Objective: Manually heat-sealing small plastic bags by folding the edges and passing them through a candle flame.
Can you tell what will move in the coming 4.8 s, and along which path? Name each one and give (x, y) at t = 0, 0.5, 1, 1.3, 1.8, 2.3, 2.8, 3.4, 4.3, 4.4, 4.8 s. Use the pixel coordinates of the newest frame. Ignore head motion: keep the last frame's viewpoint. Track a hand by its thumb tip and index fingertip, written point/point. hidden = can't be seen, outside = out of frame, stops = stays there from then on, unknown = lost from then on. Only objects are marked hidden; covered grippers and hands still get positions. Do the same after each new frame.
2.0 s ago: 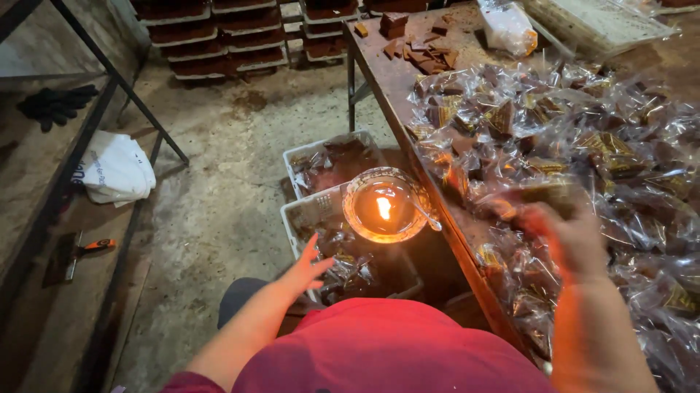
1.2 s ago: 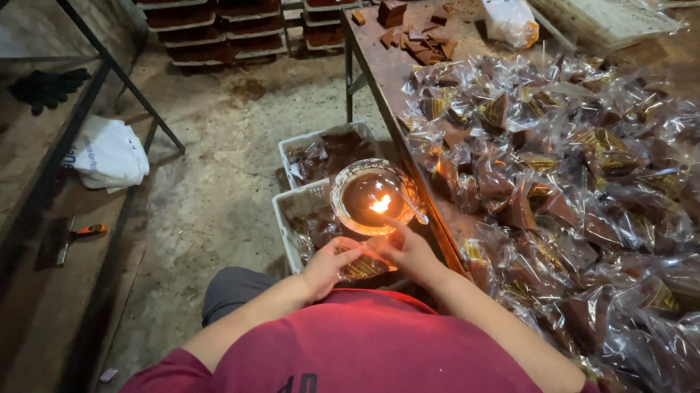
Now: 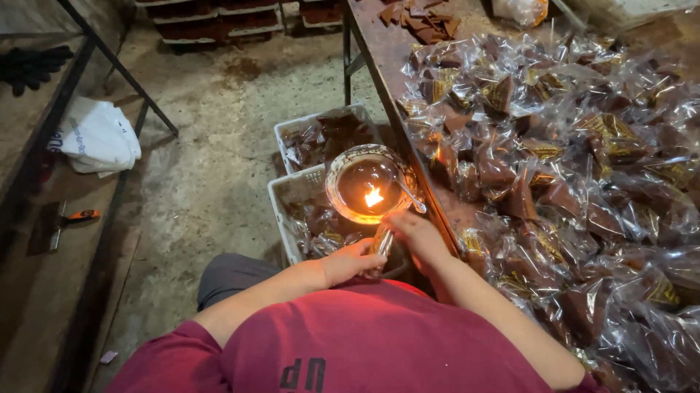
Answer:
clear bag with brown sweet: (380, 245) (360, 226) (359, 237) (350, 250) hidden hidden hidden hidden hidden hidden hidden
clear bag with brown sweet: (521, 198) (521, 198) (521, 198) (521, 198) (513, 191) (369, 231) (365, 241) (360, 247) (360, 224) (360, 226) (363, 240)
left hand: (389, 263)/(385, 258) (361, 225)/(371, 237) (361, 245)/(349, 218) (363, 241)/(350, 225) (349, 242)/(346, 233) (348, 241)/(350, 218) (360, 252)/(358, 226) (351, 240)/(355, 228) (362, 225)/(368, 235) (363, 227)/(369, 236) (365, 245)/(361, 223)
right hand: (387, 215)/(385, 212) (405, 205)/(399, 204) (371, 232)/(367, 239) (386, 216)/(389, 222) (497, 187)/(512, 175) (379, 225)/(382, 212) (363, 243)/(385, 197) (371, 227)/(378, 238) (409, 201)/(404, 200) (405, 205)/(404, 202) (384, 217)/(383, 223)

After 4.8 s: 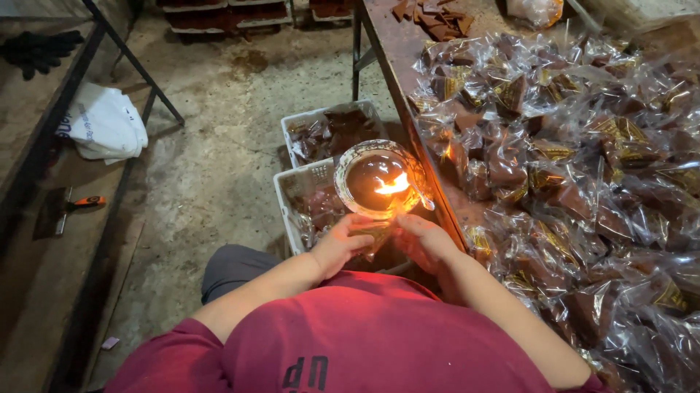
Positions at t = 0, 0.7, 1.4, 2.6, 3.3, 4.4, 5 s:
clear bag with brown sweet: hidden hidden (519, 186) (370, 224) (373, 253) (371, 222) (369, 232)
left hand: (375, 241)/(372, 219) (349, 233)/(329, 229) (348, 240)/(349, 237) (359, 239)/(347, 222) (366, 239)/(365, 242) (378, 222)/(382, 231) (373, 247)/(357, 205)
right hand: (397, 214)/(395, 219) (474, 191)/(489, 185) (506, 192)/(518, 187) (393, 222)/(399, 227) (387, 230)/(396, 197) (412, 207)/(413, 206) (391, 223)/(389, 232)

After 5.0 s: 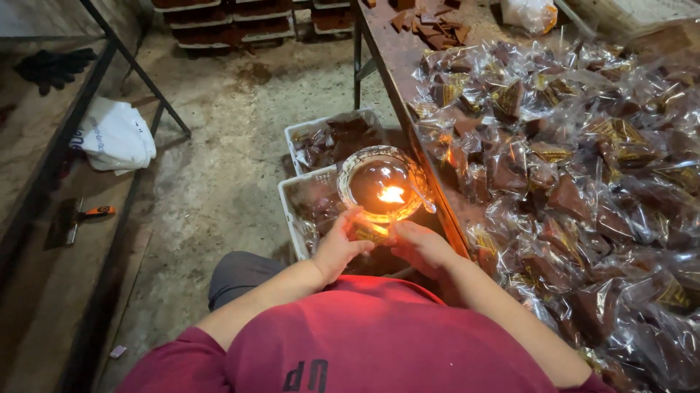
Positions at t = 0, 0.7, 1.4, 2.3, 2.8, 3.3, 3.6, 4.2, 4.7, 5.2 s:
clear bag with brown sweet: (477, 181) (477, 181) (465, 188) (372, 228) (374, 253) (373, 246) (375, 244) (372, 261) (367, 250) (397, 225)
left hand: (376, 246)/(360, 206) (353, 237)/(335, 229) (364, 238)/(367, 230) (360, 236)/(353, 218) (372, 250)/(370, 241) (363, 236)/(358, 226) (384, 268)/(376, 247) (378, 237)/(387, 227) (351, 227)/(353, 242) (359, 234)/(361, 247)
right hand: (393, 221)/(392, 230) (468, 190)/(485, 177) (459, 170)/(471, 180) (393, 214)/(397, 215) (380, 239)/(391, 203) (382, 231)/(391, 243) (399, 213)/(404, 219) (372, 257)/(373, 256) (371, 256)/(366, 242) (396, 216)/(406, 212)

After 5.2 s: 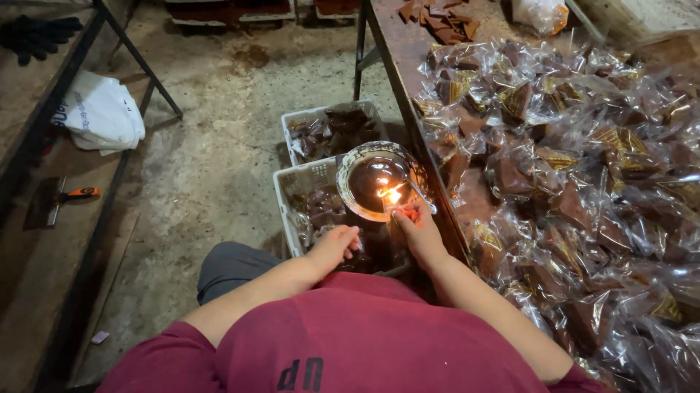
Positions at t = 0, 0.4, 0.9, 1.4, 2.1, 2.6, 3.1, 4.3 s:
clear bag with brown sweet: (396, 222) (386, 249) (368, 240) (345, 237) hidden hidden hidden hidden
clear bag with brown sweet: hidden hidden hidden hidden (422, 177) (377, 251) (368, 249) (374, 242)
left hand: (356, 229)/(357, 243) (378, 260)/(382, 263) (364, 241)/(365, 223) (348, 231)/(340, 229) (362, 241)/(353, 211) (364, 248)/(358, 231) (373, 250)/(367, 244) (375, 264)/(369, 262)
right hand: (395, 213)/(405, 209) (379, 227)/(378, 230) (371, 239)/(379, 252) (446, 185)/(454, 177) (429, 208)/(431, 193) (386, 227)/(393, 203) (371, 250)/(387, 204) (393, 219)/(390, 227)

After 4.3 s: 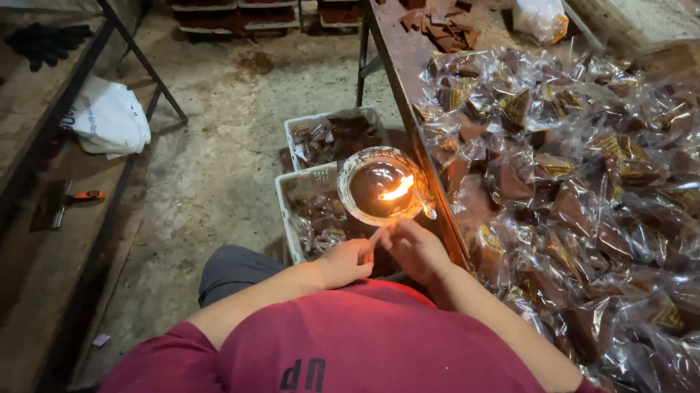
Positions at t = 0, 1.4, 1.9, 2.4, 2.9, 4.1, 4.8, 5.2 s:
clear bag with brown sweet: (374, 243) (383, 232) (359, 256) hidden hidden hidden hidden hidden
clear bag with brown sweet: (455, 174) (455, 174) (455, 174) (458, 176) (357, 245) (361, 231) (369, 250) (370, 249)
left hand: (375, 266)/(369, 264) (375, 256)/(372, 268) (367, 239)/(372, 241) (355, 249)/(356, 246) (368, 251)/(367, 237) (361, 243)/(355, 223) (362, 242)/(358, 242) (357, 237)/(357, 228)
right hand: (393, 220)/(390, 228) (377, 217)/(381, 226) (389, 219)/(393, 222) (454, 192)/(461, 185) (380, 244)/(377, 239) (380, 237)/(391, 238) (384, 223)/(384, 210) (382, 230)/(388, 238)

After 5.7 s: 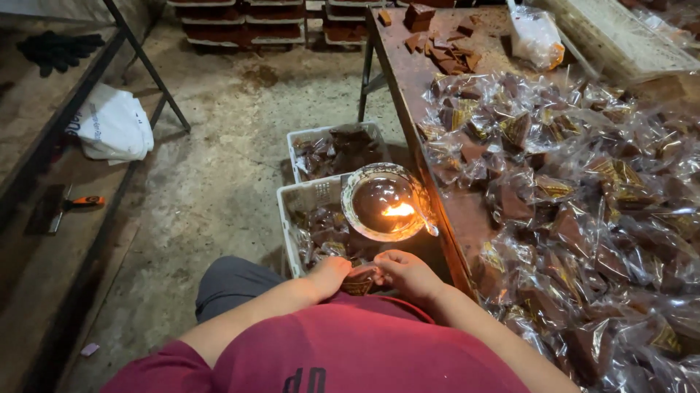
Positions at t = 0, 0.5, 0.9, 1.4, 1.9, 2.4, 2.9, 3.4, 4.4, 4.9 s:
clear bag with brown sweet: (360, 278) (364, 276) (368, 261) (373, 256) (362, 258) (335, 261) hidden hidden hidden hidden
left hand: (347, 272)/(350, 274) (359, 260)/(360, 263) (376, 281)/(364, 269) (374, 256)/(379, 265) (359, 248)/(361, 250) (339, 243)/(326, 248) (369, 300)/(387, 290) (360, 300)/(376, 293) (353, 281)/(347, 314) (373, 291)/(368, 300)
right hand: (371, 261)/(375, 268) (381, 255)/(382, 260) (406, 227)/(400, 238) (375, 231)/(376, 241) (372, 228)/(375, 244) (365, 266)/(364, 280) (367, 288)/(361, 300) (358, 294)/(376, 303) (338, 301)/(338, 290) (347, 299)/(348, 292)

